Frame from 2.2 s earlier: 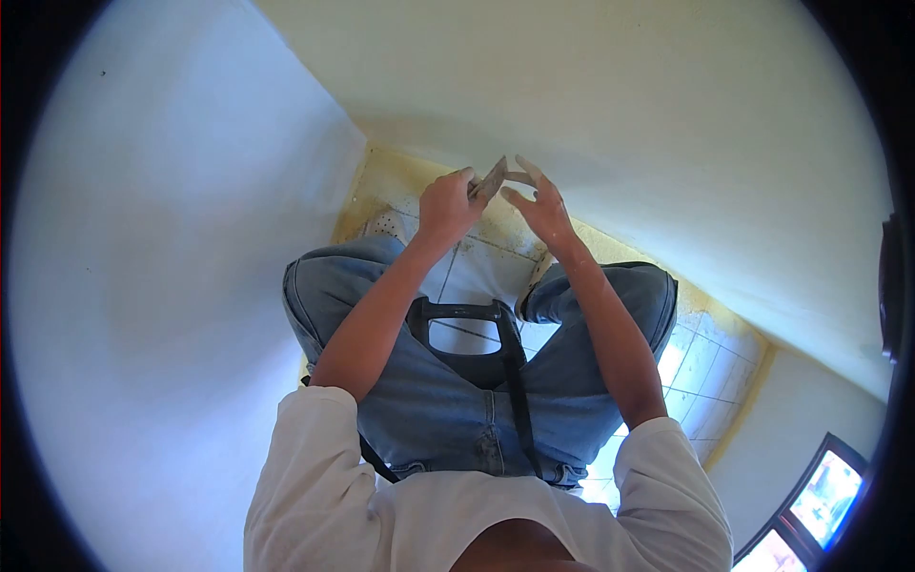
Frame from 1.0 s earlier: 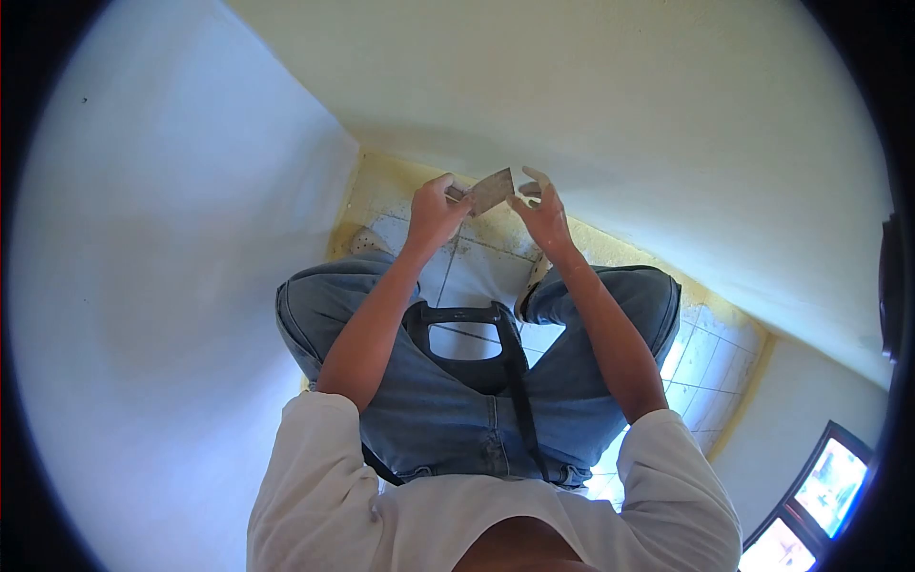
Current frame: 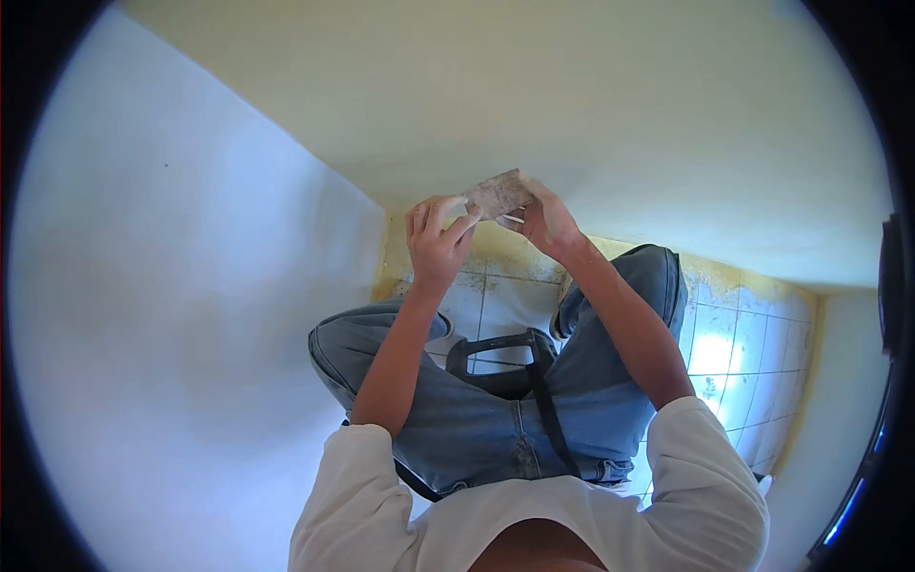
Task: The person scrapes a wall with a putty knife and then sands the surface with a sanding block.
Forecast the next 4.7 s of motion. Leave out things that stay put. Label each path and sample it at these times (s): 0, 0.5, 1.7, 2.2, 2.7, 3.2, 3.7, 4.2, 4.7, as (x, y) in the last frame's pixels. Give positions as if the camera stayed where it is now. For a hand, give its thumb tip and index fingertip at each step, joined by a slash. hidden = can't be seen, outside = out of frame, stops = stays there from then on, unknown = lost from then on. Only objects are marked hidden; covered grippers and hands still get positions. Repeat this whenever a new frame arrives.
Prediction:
gray sandpaper pad: (497, 194) (561, 240) (509, 195) (506, 189) (497, 186) (517, 190) (481, 191) (546, 199) (563, 202)
left hand: (471, 223)/(478, 212) (489, 250)/(486, 219) (462, 220)/(445, 210) (455, 211)/(440, 197) (451, 205)/(436, 193) (449, 201)/(435, 191) (435, 194)/(424, 188) stops
right hand: (521, 180)/(501, 181) (561, 231)/(560, 229) (513, 195)/(510, 188) (525, 180)/(512, 178) (545, 173)/(512, 164) (560, 178)/(533, 164) (522, 172)/(496, 156) (573, 194)/(550, 176) (607, 205)/(574, 184)

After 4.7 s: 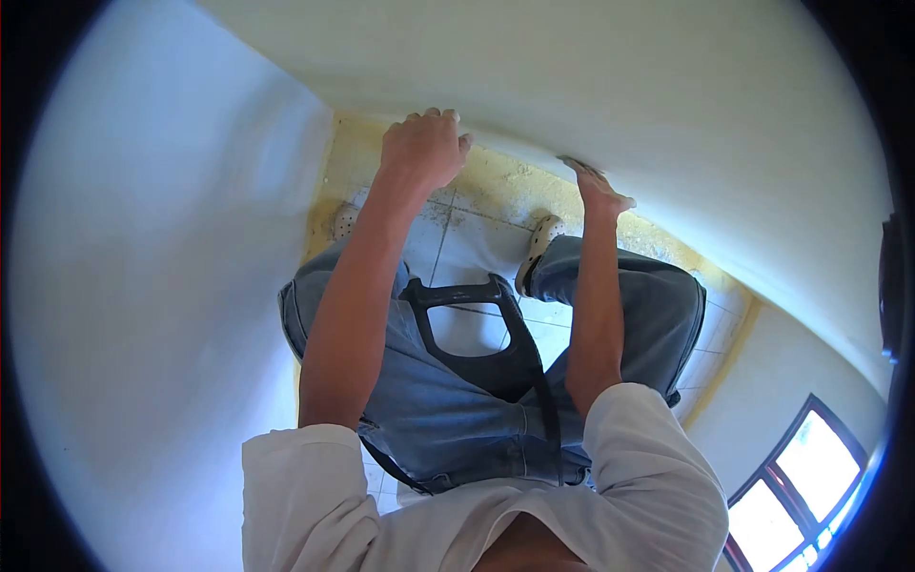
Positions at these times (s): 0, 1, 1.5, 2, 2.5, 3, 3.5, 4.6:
gray sandpaper pad: (579, 166) (514, 128) (589, 148) (604, 167) (643, 181) (647, 187) (656, 186) (708, 193)
left hand: (466, 138)/(444, 124) (447, 128)/(427, 114) (450, 130)/(436, 117) (444, 124)/(431, 114) (465, 132)/(451, 117) (471, 141)/(456, 121) (531, 181)/(519, 155) (535, 188)/(520, 155)
right hand: (630, 189)/(596, 150) (587, 148)/(534, 118) (632, 162)/(596, 140) (659, 204)/(616, 168) (682, 198)/(670, 169) (685, 212)/(665, 175) (701, 215)/(676, 176) (701, 201)/(701, 196)

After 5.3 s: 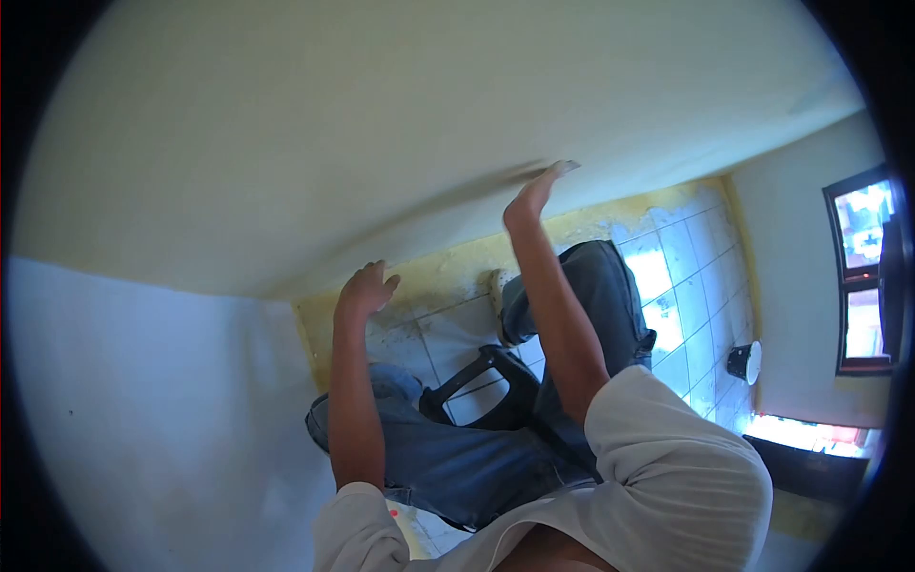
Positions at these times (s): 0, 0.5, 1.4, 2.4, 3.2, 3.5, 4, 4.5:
gray sandpaper pad: (559, 169) (578, 170) (611, 160) (574, 178) (602, 177) (594, 185) (577, 188) (595, 180)
small putty knife: hidden hidden (527, 230) (496, 232) (510, 228) (524, 226) (513, 226) (512, 224)
left hand: (398, 277)/(381, 262) (449, 272)/(432, 257) (539, 235)/(531, 221) (509, 232)/(498, 228) (516, 231)/(508, 228) (530, 229)/(523, 226) (521, 229)/(513, 227) (521, 228)/(511, 226)
right hand: (554, 165)/(553, 169) (584, 167)/(574, 168) (597, 161)/(608, 159) (558, 180)/(567, 182) (593, 180)/(596, 175) (588, 178)/(591, 180) (572, 181)/(573, 186) (580, 179)/(585, 181)

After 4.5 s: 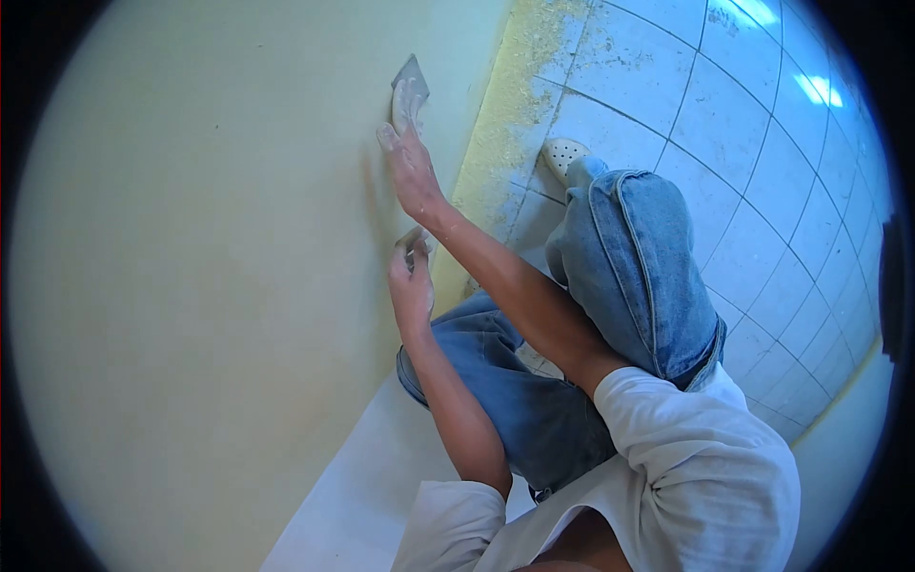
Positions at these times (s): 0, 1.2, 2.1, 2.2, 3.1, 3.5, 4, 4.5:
gray sandpaper pad: (410, 82) (416, 97) (419, 97) (419, 96) (416, 112) (445, 87) (433, 87) (393, 79)
right hand: (386, 132)/(410, 91) (389, 133)/(415, 108) (401, 128)/(421, 104) (400, 122)/(427, 98) (401, 122)/(427, 110) (433, 90)/(447, 94) (425, 91)/(445, 89) (374, 93)/(411, 64)

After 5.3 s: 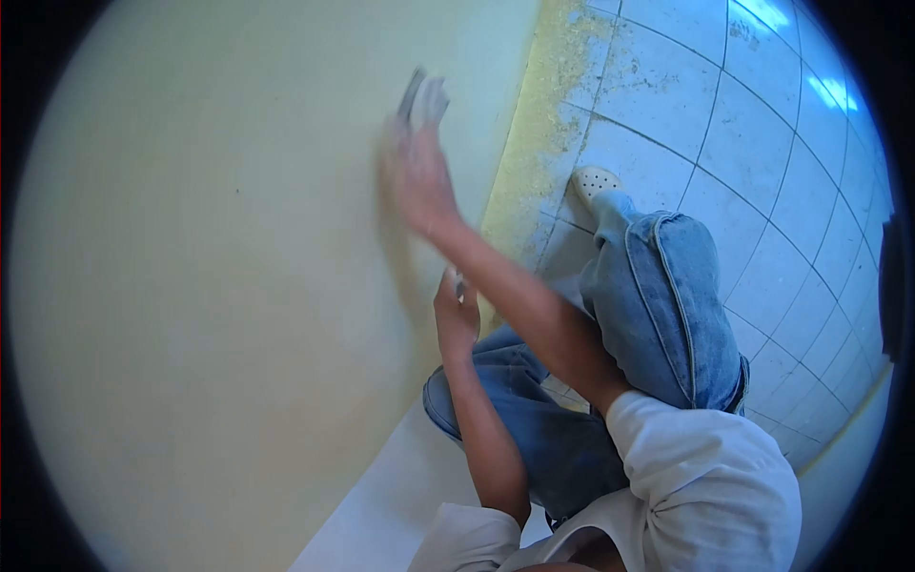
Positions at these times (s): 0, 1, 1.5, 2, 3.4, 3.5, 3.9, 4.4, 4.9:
gray sandpaper pad: (422, 99) (420, 65) (395, 87) (387, 49) outside outside outside outside outside
small putty knife: (460, 285) (470, 276) hidden hidden (434, 176) (428, 172) (445, 152) stops
left hand: (468, 273)/(461, 263) (481, 274)/(473, 257) (485, 273)/(476, 255) (488, 273)/(481, 258) (447, 189)/(437, 158) (444, 186)/(436, 156) (451, 176)/(448, 150) (457, 169)/(456, 144) (452, 157)/(454, 135)
right hand: (396, 113)/(440, 77) (380, 102)/(428, 51) (358, 103)/(404, 52) (356, 61)/(398, 18) outside outside outside outside outside

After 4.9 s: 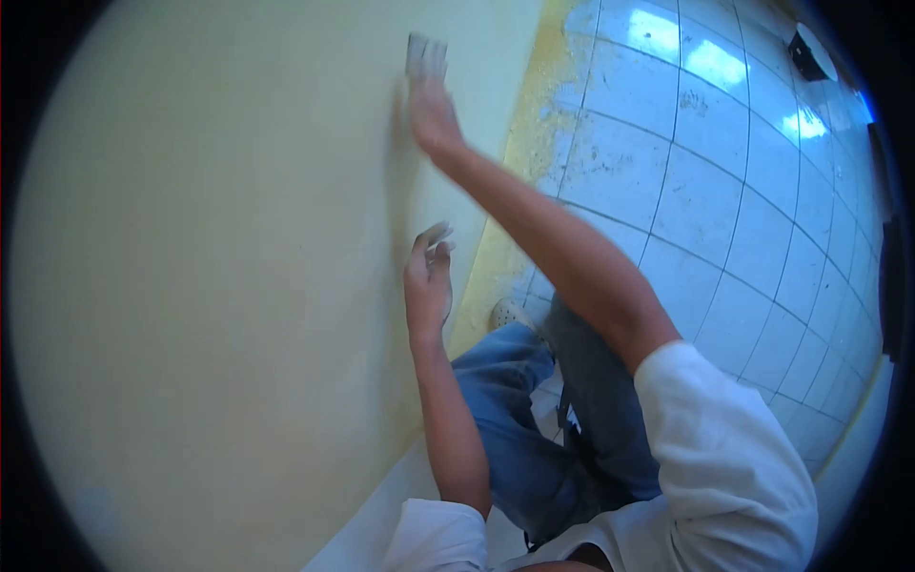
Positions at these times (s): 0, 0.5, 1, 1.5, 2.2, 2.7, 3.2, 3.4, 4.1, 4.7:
gray sandpaper pad: (426, 56) (408, 85) (411, 113) (411, 129) (417, 132) (419, 162) (429, 172) (434, 170) (418, 166) (413, 158)
small putty knife: (439, 236) (445, 231) (433, 244) (428, 245) (418, 255) (420, 261) (425, 259) (428, 257) (428, 255) (410, 278)
left hand: (442, 244)/(443, 227) (450, 241)/(449, 225) (440, 253)/(439, 233) (435, 255)/(436, 236) (426, 265)/(425, 245) (426, 268)/(424, 254) (429, 263)/(428, 250) (431, 264)/(432, 251) (434, 263)/(435, 248) (415, 288)/(414, 270)
right hand: (402, 75)/(422, 63) (392, 104)/(414, 77) (402, 117)/(420, 89) (398, 123)/(423, 98) (389, 145)/(422, 128) (401, 166)/(432, 151) (415, 163)/(442, 163) (419, 164)/(442, 166) (418, 138)/(434, 156) (383, 157)/(419, 144)

